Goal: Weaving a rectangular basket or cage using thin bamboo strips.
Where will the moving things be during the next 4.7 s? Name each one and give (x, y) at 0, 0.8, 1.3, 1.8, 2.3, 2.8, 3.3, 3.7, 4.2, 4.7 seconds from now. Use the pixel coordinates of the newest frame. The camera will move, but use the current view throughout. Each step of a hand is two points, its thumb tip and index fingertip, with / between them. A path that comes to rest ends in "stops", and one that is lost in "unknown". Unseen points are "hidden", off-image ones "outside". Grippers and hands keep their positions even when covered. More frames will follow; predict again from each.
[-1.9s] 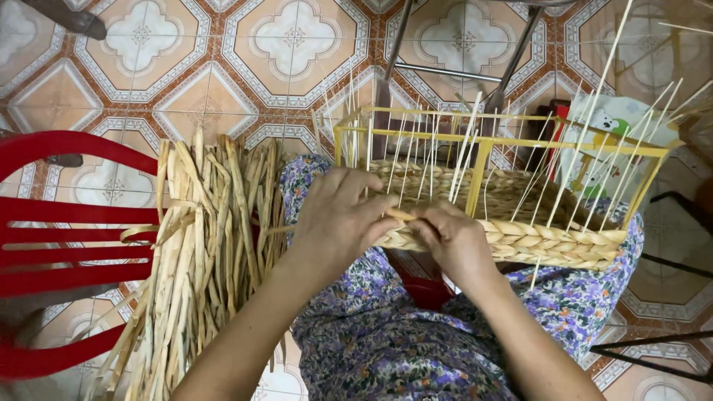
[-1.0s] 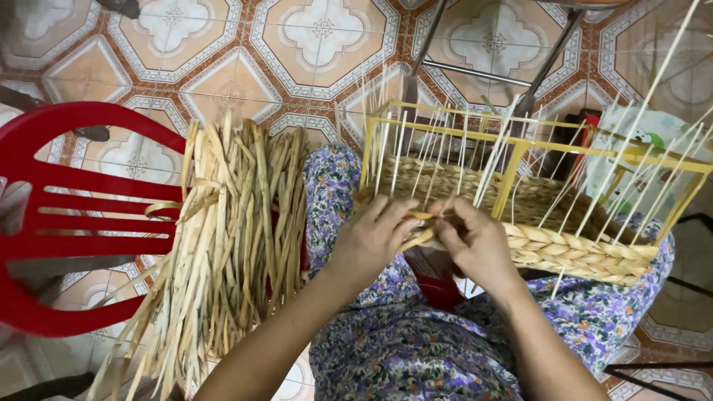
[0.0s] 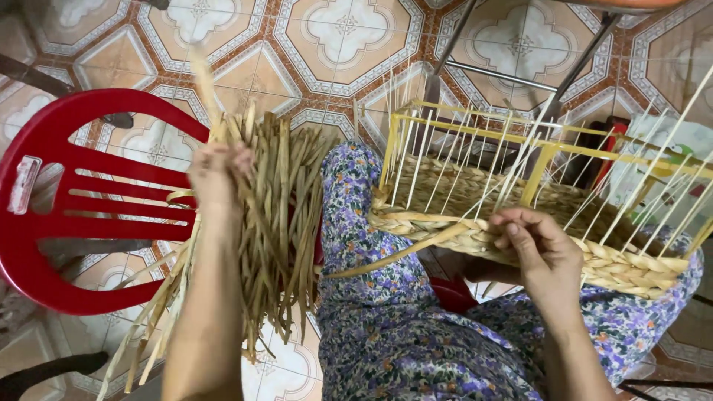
short dried fiber strand: (396, 255) (354, 266) (441, 237) (443, 248) (351, 219) (406, 139) (493, 259) (354, 201) (410, 206) (422, 221)
long dried fiber strand: (228, 156) (339, 218) (326, 217) (325, 208) (319, 212) (322, 212) (329, 226) (323, 223) (312, 185) (348, 127)
left hand: (224, 148)/(223, 147) (448, 253)/(455, 218) (451, 224)/(449, 218) (454, 231)/(446, 218) (413, 219)/(443, 210) (445, 204)/(442, 205) (439, 241)/(443, 228) (415, 229)/(426, 201) (415, 216)/(414, 200) (423, 197)/(421, 192)
right hand: (513, 227)/(505, 215) (471, 246)/(472, 233) (478, 227)/(480, 224) (468, 243)/(472, 236) (475, 209)/(476, 203) (460, 212)/(463, 209) (450, 204)/(446, 201) (454, 215)/(443, 202) (428, 217)/(432, 203) (442, 206)/(444, 200)

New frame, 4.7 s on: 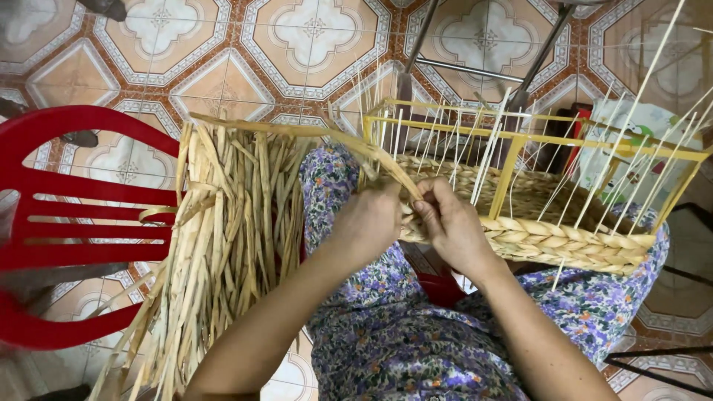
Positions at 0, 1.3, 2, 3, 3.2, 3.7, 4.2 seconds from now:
short dried fiber strand: (399, 221) (296, 222) (409, 190) (378, 209) (372, 201) (288, 214) (342, 233)
long dried fiber strand: (317, 131) (279, 201) (275, 219) (270, 217) (268, 206) (301, 89) (259, 226)
left hand: (398, 196)/(395, 191) (372, 212)/(369, 209) (403, 201)/(401, 204) (366, 210)/(364, 204) (377, 216)/(367, 204) (373, 171)/(377, 177) (349, 206)/(334, 192)
right hand: (417, 204)/(418, 198) (396, 218)/(395, 198) (403, 198)/(401, 194) (382, 212)/(380, 199) (372, 209)/(376, 201) (392, 196)/(393, 197) (375, 201)/(376, 198)

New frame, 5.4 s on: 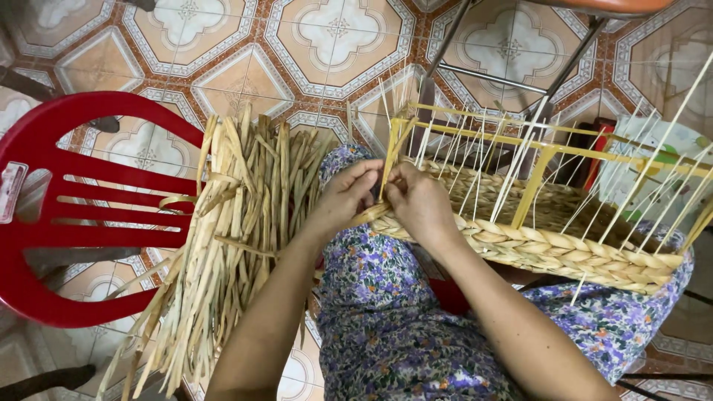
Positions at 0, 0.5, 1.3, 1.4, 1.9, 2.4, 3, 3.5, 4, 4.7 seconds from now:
short dried fiber strand: (387, 173) (357, 191) (332, 162) (333, 164) (343, 189) (365, 186) (374, 194) (394, 205) (418, 214) (414, 203)
long dried fiber strand: (273, 254) (273, 254) (250, 227) (216, 215) (292, 87) (383, 123) (386, 128) (409, 174) (414, 310) (425, 303)
left hand: (375, 177)/(387, 170) (329, 192)/(331, 187) (369, 207)/(370, 203) (362, 201)/(366, 200) (376, 187)/(369, 171) (380, 192)/(388, 196) (382, 199)/(377, 195) (376, 199)/(389, 186) (386, 194)/(389, 194) (399, 189)/(410, 185)
right hand: (390, 186)/(389, 184) (388, 171)/(380, 161) (345, 178)/(358, 178) (345, 177)/(357, 177) (380, 188)/(371, 179) (396, 182)/(398, 173) (405, 198)/(402, 185) (417, 236)/(409, 220) (433, 232)/(421, 208) (434, 212)/(439, 208)

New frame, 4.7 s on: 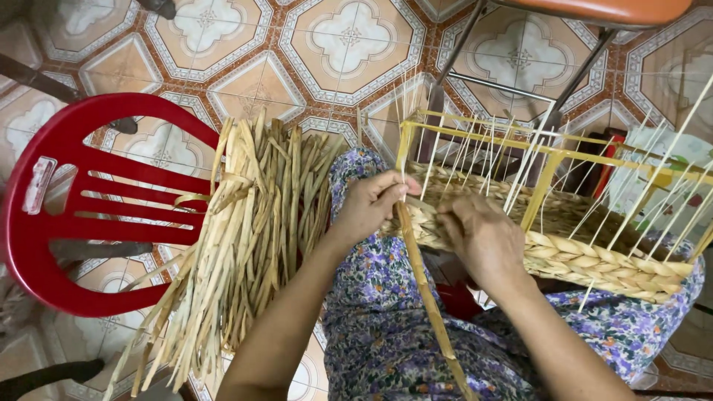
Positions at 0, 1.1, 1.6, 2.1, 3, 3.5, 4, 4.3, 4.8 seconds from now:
long dried fiber strand: (432, 306) (390, 312) (390, 310) (393, 309) (369, 300) (551, 236) (522, 162) (521, 129) (562, 218)
long dried fiber strand: hidden (424, 203) (544, 249) (534, 267) (533, 275) (533, 275) (444, 227) (450, 260) (449, 265)
left hand: (409, 194)/(420, 190) (340, 220)/(346, 206) (402, 204)/(400, 193) (400, 210)/(395, 206) (411, 207)/(416, 199) (420, 203)/(421, 203) (408, 204)/(412, 200) (403, 195)/(409, 196) (426, 207)/(432, 208)
right hand: (443, 217)/(448, 212) (468, 226)/(470, 183) (689, 233)/(674, 210) (421, 211)/(427, 203) (421, 251)/(413, 242) (447, 199)/(443, 197) (453, 197)/(442, 193) (440, 203)/(434, 206) (473, 220)/(476, 203)

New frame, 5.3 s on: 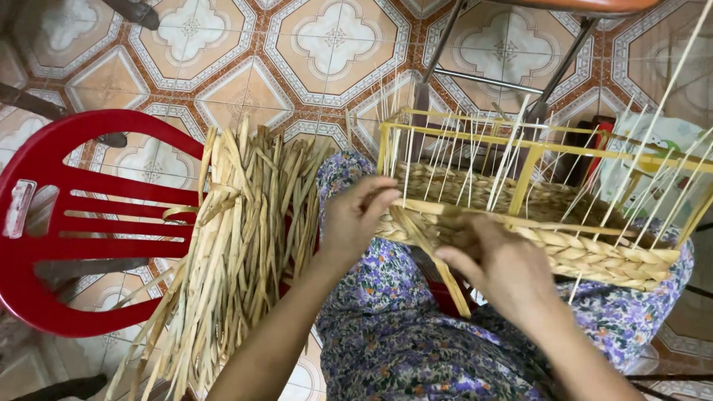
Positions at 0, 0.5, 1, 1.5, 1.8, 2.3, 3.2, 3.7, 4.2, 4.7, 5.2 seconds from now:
long dried fiber strand: (518, 221) (597, 235) (439, 229) (473, 280) (479, 279) (557, 226) (477, 230) (485, 231) (462, 230) (462, 230) (499, 237)
long dried fiber strand: (442, 267) (456, 194) (494, 212) (588, 250) (588, 255) (596, 257) (483, 251) (525, 254) (585, 130) (574, 255) (614, 276)
left hand: (393, 190)/(395, 180) (422, 204)/(414, 201) (406, 202)/(408, 204) (431, 213)/(429, 217) (423, 196)/(430, 193) (437, 215)/(439, 215) (439, 203)/(444, 205) (448, 222)/(453, 216) (438, 208)/(437, 209) (456, 214)/(457, 216) (463, 219)/(473, 195)
right hand: (438, 247)/(453, 218) (458, 215)/(461, 194) (460, 184)/(457, 187) (443, 232)/(447, 208) (452, 225)/(452, 217) (462, 230)/(469, 217) (495, 232)/(507, 223) (494, 241)/(489, 226) (470, 213)/(471, 213) (515, 241)/(523, 225) (508, 266)/(494, 251)

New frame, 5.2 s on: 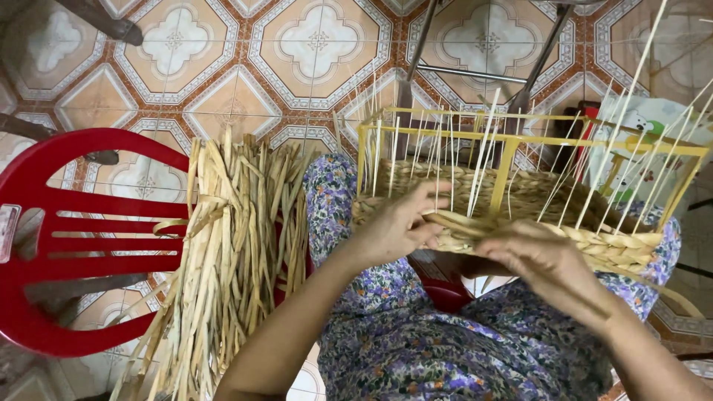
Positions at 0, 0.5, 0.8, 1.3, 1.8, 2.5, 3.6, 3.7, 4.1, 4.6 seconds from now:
long dried fiber strand: (479, 232) (480, 140) (495, 220) (522, 229) (522, 229) (517, 268) (476, 189) (467, 174) (515, 221) (547, 229)
long dried fiber strand: (590, 263) (590, 263) (511, 282) (490, 259) (571, 170) (624, 193) (621, 265) stops
left hand: (442, 217)/(451, 191) (444, 203)/(446, 205) (456, 211)/(461, 209) (450, 221)/(458, 179) (452, 211)/(453, 211) (475, 207)/(483, 208) (480, 219)/(473, 217) (472, 211)/(468, 209) (484, 213)/(485, 211) (473, 210)/(482, 198)
right hand: (490, 259)/(474, 246) (460, 216)/(460, 211) (501, 229)/(512, 208) (495, 259)/(504, 249) (492, 203)/(489, 187) (553, 252)/(557, 223) (508, 194)/(508, 160) (512, 191)/(507, 164) (518, 203)/(515, 180) (529, 234)/(531, 228)

